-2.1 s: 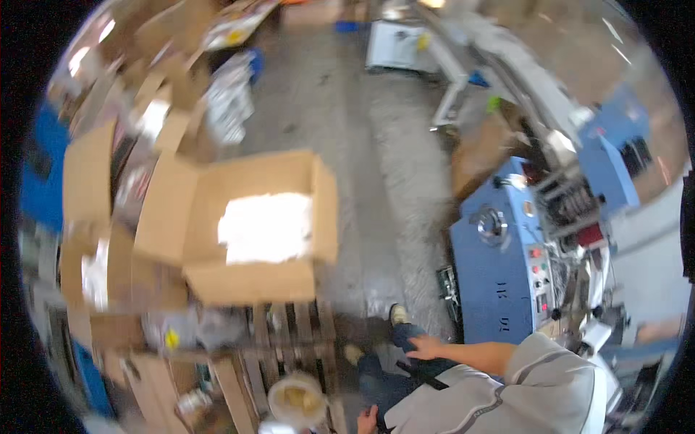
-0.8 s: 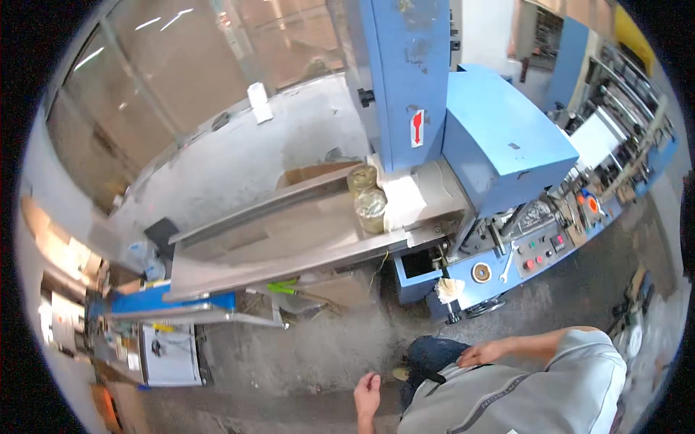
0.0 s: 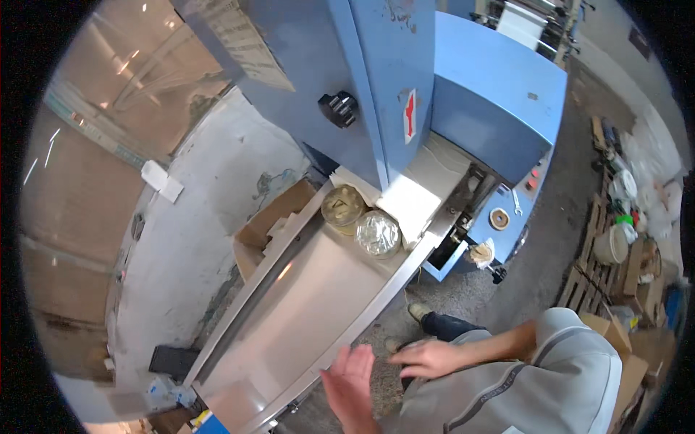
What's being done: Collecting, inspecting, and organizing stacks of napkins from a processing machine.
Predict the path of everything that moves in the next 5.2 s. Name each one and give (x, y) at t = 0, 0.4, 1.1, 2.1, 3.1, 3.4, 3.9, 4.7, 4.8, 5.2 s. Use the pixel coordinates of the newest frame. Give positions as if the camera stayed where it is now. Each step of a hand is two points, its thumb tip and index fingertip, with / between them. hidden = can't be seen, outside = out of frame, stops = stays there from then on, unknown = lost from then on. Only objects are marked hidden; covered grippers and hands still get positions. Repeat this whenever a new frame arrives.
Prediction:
jar with silver foil top: (378, 234) (378, 234) (378, 234) (370, 236) (364, 227) (366, 232) (473, 259) (475, 285) (471, 286) (399, 252)
thick stack of white napkins: (406, 205) (406, 205) (406, 205) (406, 205) (406, 205) (406, 205) (405, 205) (400, 202) (397, 209) (325, 295)
left hand: (319, 374)/(350, 347) (317, 313)/(342, 306) (344, 226)/(329, 222) (335, 296)/(331, 288) (349, 273)/(344, 270) (335, 275)/(337, 270) (404, 216)/(384, 217) (410, 212)/(385, 206) (402, 223)/(378, 216) (317, 319)/(298, 304)
right hand: (408, 378)/(394, 360) (434, 416)/(414, 412) (429, 343)/(434, 337) (387, 260)/(364, 226) (370, 249)/(356, 225) (374, 259)/(355, 233) (494, 259)/(484, 223) (488, 280)/(480, 257) (484, 281)/(475, 257) (406, 272)/(405, 225)

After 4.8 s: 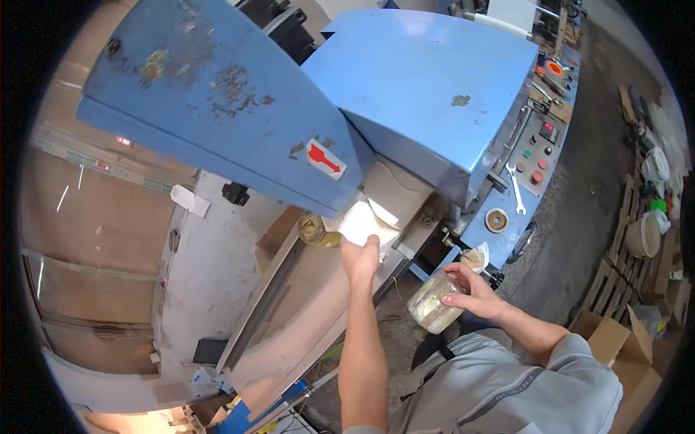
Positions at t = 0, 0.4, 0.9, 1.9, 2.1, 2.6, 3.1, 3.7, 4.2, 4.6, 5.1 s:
jar with silver foil top: (437, 302) (355, 273) (359, 247) stops
thick stack of white napkins: (365, 226) (307, 303) (302, 319) (295, 321) (293, 322) (284, 308) (281, 316) (288, 303) (288, 303) (279, 305) (270, 312)
left hand: (373, 237)/(356, 229) (305, 321)/(292, 307) (304, 321)/(294, 317) (295, 319)/(309, 314) (291, 318)/(306, 311) (276, 320)/(285, 306) (263, 314)/(291, 299) (294, 300)/(301, 298) (293, 297)/(302, 298) (295, 315)/(290, 304) (289, 334)/(277, 321)
right hand: (446, 300)/(446, 271) (360, 290)/(361, 246) (321, 294)/(335, 282) (300, 316)/(312, 301) (298, 322)/(311, 307) (306, 302)/(307, 281) (293, 315)/(303, 293) (299, 305)/(310, 286) (289, 303)/(304, 288) (298, 318)/(304, 286) (302, 342)/(302, 294)

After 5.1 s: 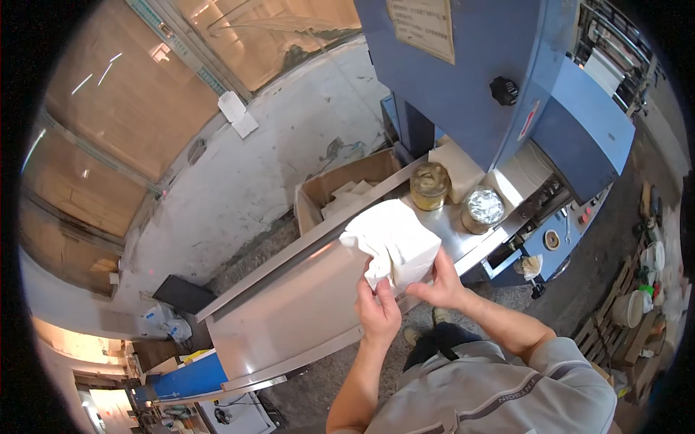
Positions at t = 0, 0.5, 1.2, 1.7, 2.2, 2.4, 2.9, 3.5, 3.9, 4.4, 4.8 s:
thick stack of white napkins: (395, 243) (395, 242) (400, 249) (369, 265) (375, 264) (374, 263) (381, 260) (362, 268) (318, 247) (384, 260) (372, 278)
few white napkins with gold logo: hidden hidden hidden hidden hidden hidden hidden (397, 248) (411, 242) hidden hidden
left hand: (389, 281)/(374, 263) (386, 283)/(372, 269) (299, 301)/(288, 298) (395, 297)/(366, 277) (385, 298)/(372, 278) (387, 296)/(372, 276) (377, 294)/(368, 278) (358, 291)/(355, 276) (298, 260)/(310, 250) (340, 248)/(377, 245) (353, 288)/(355, 265)
right hand: (408, 294)/(419, 237) (401, 286)/(415, 236) (416, 262)/(419, 237) (401, 287)/(393, 257) (405, 284)/(397, 254) (405, 285)/(397, 253) (395, 283)/(400, 249) (406, 267)/(406, 248) (432, 239)/(425, 226) (414, 277)/(401, 255) (412, 280)/(404, 251)

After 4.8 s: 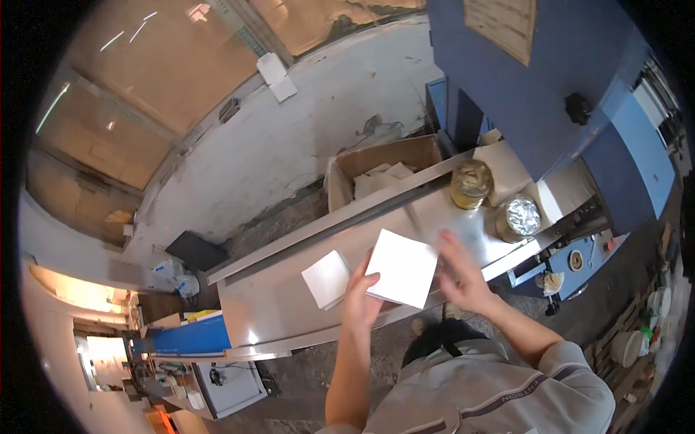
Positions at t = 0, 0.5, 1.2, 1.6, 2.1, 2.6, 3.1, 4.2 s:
thick stack of white napkins: (402, 268) (395, 272) (363, 263) (340, 284) (332, 266) (336, 275) (354, 265) (361, 254)
thin stack of white napkins: (327, 279) (327, 279) (319, 272) (309, 258) (335, 293) hidden hidden hidden
left hand: (381, 276)/(385, 250) (330, 285)/(321, 273) (310, 283)/(317, 264) (332, 288)/(327, 254) (313, 260)/(311, 250) (327, 275)/(316, 268) (338, 268)/(343, 261) (365, 291)/(333, 249)
right hand: (443, 278)/(441, 247) (407, 267)/(409, 252) (377, 265)/(380, 256) (360, 269)/(368, 248) (339, 259)/(348, 245) (347, 273)/(356, 248) (379, 260)/(392, 235) (371, 289)/(372, 240)

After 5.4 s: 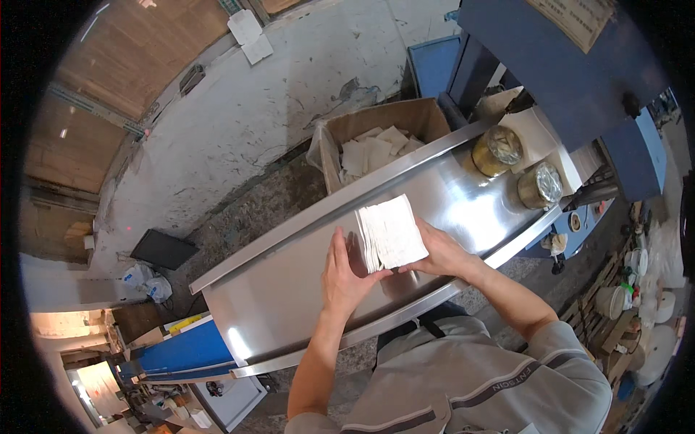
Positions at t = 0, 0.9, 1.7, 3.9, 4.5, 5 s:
yellowish jar: (496, 152) (496, 152) (496, 152) (502, 201) (502, 203) (499, 198)
thick stack of white napkins: (531, 135) (531, 135) (531, 135) (533, 149) (538, 151) (516, 131)
left hand: (391, 272)/(342, 228) (376, 268)/(343, 235) (392, 272)/(368, 241) (506, 123)/(482, 118) (517, 116)/(504, 112) (455, 118)/(454, 116)
right hand: (408, 270)/(407, 207) (405, 272)/(405, 217) (405, 273)/(401, 216) (481, 227)/(493, 189) (471, 223)/(485, 187) (479, 225)/(491, 188)

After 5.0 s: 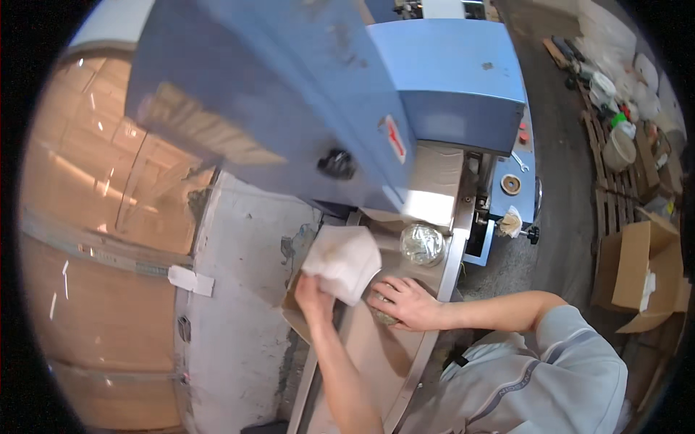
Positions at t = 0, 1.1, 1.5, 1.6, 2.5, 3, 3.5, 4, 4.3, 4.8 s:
yellowish jar: (386, 304) (373, 245) stops
thick stack of white napkins: (342, 261) (347, 372) (338, 371) (330, 370) (333, 356) (337, 351) (332, 354) (334, 354) (343, 345) (336, 352)
thin bunch of white napkins with gold logo: hidden hidden hidden hidden hidden (328, 371) (322, 396) stops
few white napkins with gold logo: hidden hidden hidden hidden hidden hidden hidden hidden (350, 346) (285, 342)
left hand: (316, 277)/(317, 272) (343, 368)/(326, 364) (356, 362)/(350, 356) (350, 354)/(346, 349) (348, 348)/(344, 337) (347, 357)/(340, 343) (321, 398)/(316, 393) (358, 345)/(352, 338) (353, 355)/(353, 349) (279, 358)/(280, 347)
right hand: (396, 325)/(376, 300) (374, 324)/(371, 310) (353, 349)/(357, 345) (344, 343)/(347, 343) (335, 324)/(345, 330) (338, 330)/(348, 326) (344, 331)/(348, 321) (342, 330)/(349, 325) (344, 327)/(349, 320) (344, 324)/(353, 321)

